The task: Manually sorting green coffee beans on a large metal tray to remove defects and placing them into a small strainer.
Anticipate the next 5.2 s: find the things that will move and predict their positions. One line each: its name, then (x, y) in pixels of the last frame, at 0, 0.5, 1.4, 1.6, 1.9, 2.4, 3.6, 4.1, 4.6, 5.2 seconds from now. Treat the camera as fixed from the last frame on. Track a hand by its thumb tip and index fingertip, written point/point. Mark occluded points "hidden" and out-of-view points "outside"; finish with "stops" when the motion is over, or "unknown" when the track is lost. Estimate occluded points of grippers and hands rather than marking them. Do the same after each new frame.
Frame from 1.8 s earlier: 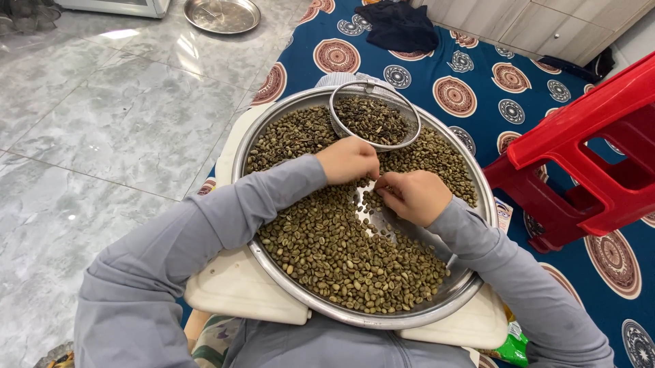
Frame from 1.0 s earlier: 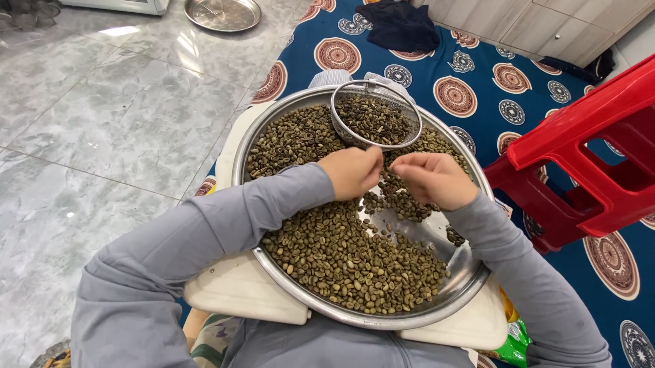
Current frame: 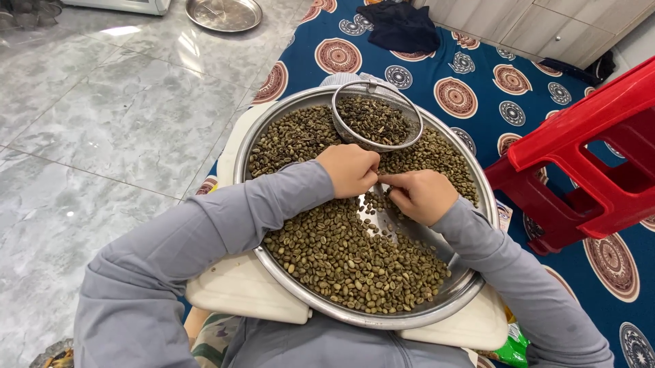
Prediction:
green coffee beans: (379, 192) (381, 193) (390, 187) (390, 187) (376, 193) (393, 188) (397, 194) (391, 195) (381, 199) (403, 195)
left hand: (370, 170)/(368, 173) (373, 179)/(376, 179) (384, 161)/(375, 170) (379, 152)/(373, 159) (386, 150)/(371, 159) (385, 179)/(382, 183) (380, 195)/(379, 194) (381, 160)/(380, 171) (370, 199)/(376, 200) (381, 192)/(377, 184)
right hand: (396, 189)/(382, 177) (392, 191)/(388, 187) (403, 168)/(398, 172) (417, 171)/(404, 166) (387, 188)/(380, 183) (408, 168)/(402, 173) (412, 176)/(395, 177) (411, 183)/(395, 196) (392, 200)/(388, 196) (420, 189)/(433, 202)

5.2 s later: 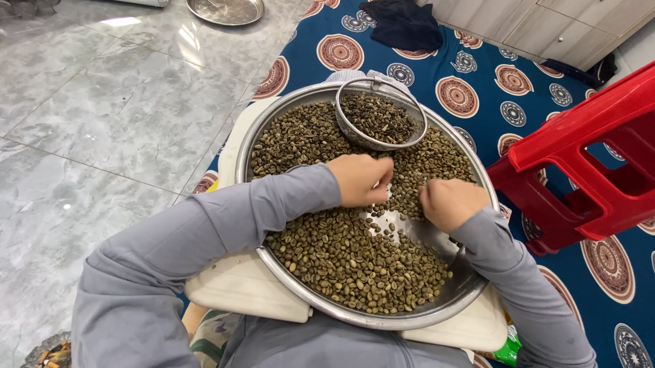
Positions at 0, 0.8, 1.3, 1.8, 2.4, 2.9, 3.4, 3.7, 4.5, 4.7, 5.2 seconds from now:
green coffee beans: (405, 194) (392, 195) (387, 199) (391, 200) (400, 195) (397, 192) (391, 192) (389, 191) (387, 191) stops
left hand: (383, 191)/(379, 183) (376, 190)/(378, 193) (374, 191)/(380, 194) (378, 196)/(383, 196) (393, 186)/(387, 182) (382, 166)/(381, 179) (378, 173)/(379, 192) (379, 172)/(374, 188) (380, 168)/(368, 183) (379, 170)/(369, 183) (368, 186)/(366, 185)
right hand: (422, 189)/(434, 203) (406, 198)/(403, 196) (399, 202)/(395, 196) (403, 199)/(403, 197) (418, 176)/(412, 192) (425, 183)/(413, 201) (408, 185)/(400, 180) (402, 180)/(398, 174) (398, 186)/(394, 177) (398, 184)/(399, 180) (395, 188)/(401, 184)

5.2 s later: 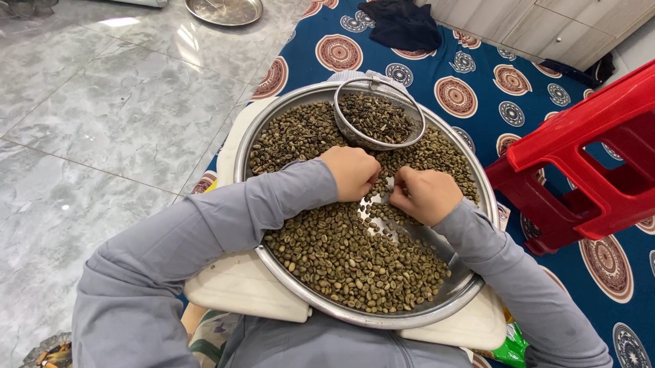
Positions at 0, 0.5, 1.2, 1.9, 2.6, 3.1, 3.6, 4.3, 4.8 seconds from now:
green coffee beans: (383, 187) (388, 185) (384, 187) (389, 188) (398, 188) (397, 188) (393, 195) stops
left hand: (367, 184)/(365, 184) (366, 183)/(360, 183) (372, 159)/(385, 167) (373, 181)/(375, 182) (372, 183)/(377, 187) (374, 188)/(376, 193) (376, 189)/(381, 189) (376, 186)/(390, 178) (373, 184)/(389, 170)
right hand: (394, 187)/(401, 183) (409, 171)/(405, 186) (398, 180)/(395, 178) (405, 178)/(400, 178) (427, 160)/(416, 170) (414, 166)/(409, 172) (407, 193)/(401, 186) (403, 192)/(400, 185) (398, 191)/(401, 182)

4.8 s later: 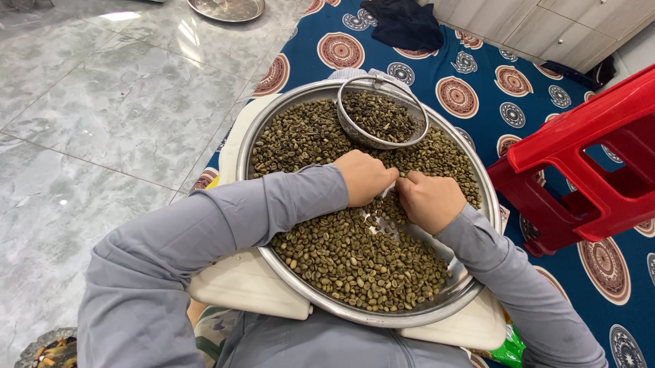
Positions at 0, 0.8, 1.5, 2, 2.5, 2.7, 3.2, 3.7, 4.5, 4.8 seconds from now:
left hand: (374, 183)/(391, 169) (377, 183)/(376, 178) (390, 156)/(396, 160) (383, 178)/(387, 182) (378, 181)/(385, 178) (378, 181)/(385, 178) (373, 181)/(375, 173) (378, 179)/(385, 171) (380, 180)/(385, 177) (375, 183)/(382, 181)
right hand: (399, 190)/(403, 182) (401, 185)/(401, 177) (400, 179)/(397, 174) (414, 170)/(403, 172) (411, 180)/(397, 174) (411, 179)/(397, 173) (403, 181)/(396, 173) (399, 184)/(401, 177) (403, 182)/(399, 180) (421, 164)/(415, 162)

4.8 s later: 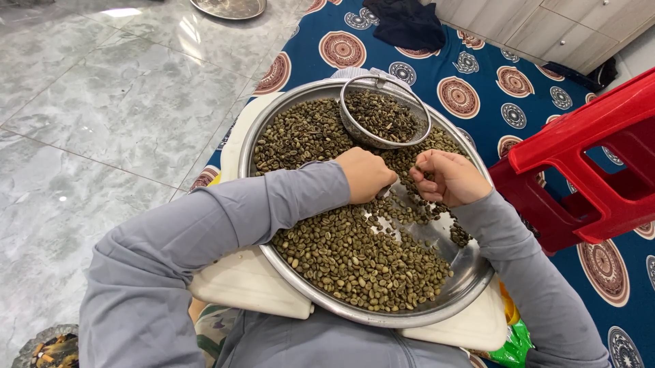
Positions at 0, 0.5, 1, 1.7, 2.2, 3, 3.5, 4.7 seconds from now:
green coffee beans: (402, 186) (400, 188) (392, 192) (389, 185) (401, 186) (401, 186) (401, 188) (395, 192)
left hand: (377, 184)/(384, 181) (377, 179)/(389, 171) (379, 177)/(388, 169) (395, 151)/(390, 158) (387, 173)/(385, 182) (381, 190)/(379, 187) (388, 189)/(389, 182) (382, 186)/(386, 176)
right hand: (423, 164)/(418, 163) (419, 176)/(405, 180) (400, 187)/(397, 182) (400, 182)/(398, 176) (415, 175)/(416, 188) (423, 170)/(410, 171) (415, 176)/(404, 177) (397, 184)/(397, 186)

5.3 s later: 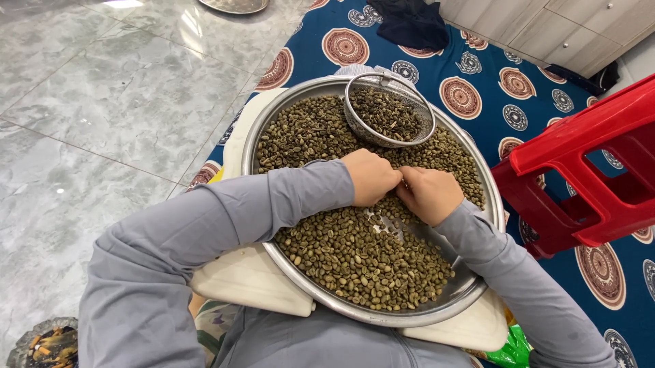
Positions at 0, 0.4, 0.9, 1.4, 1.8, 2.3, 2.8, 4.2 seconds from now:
left hand: (385, 184)/(390, 174) (386, 185)/(388, 180) (396, 178)/(392, 166) (399, 166)/(393, 166) (398, 154)/(382, 175) (407, 163)/(381, 179) (407, 44)/(403, 67) (395, 170)/(396, 158)
right hand: (401, 183)/(402, 181) (408, 173)/(403, 176) (405, 177)/(400, 184) (406, 178)/(402, 174) (404, 180)/(402, 172) (404, 177)/(406, 177) (414, 79)/(403, 69) (394, 178)/(396, 176)

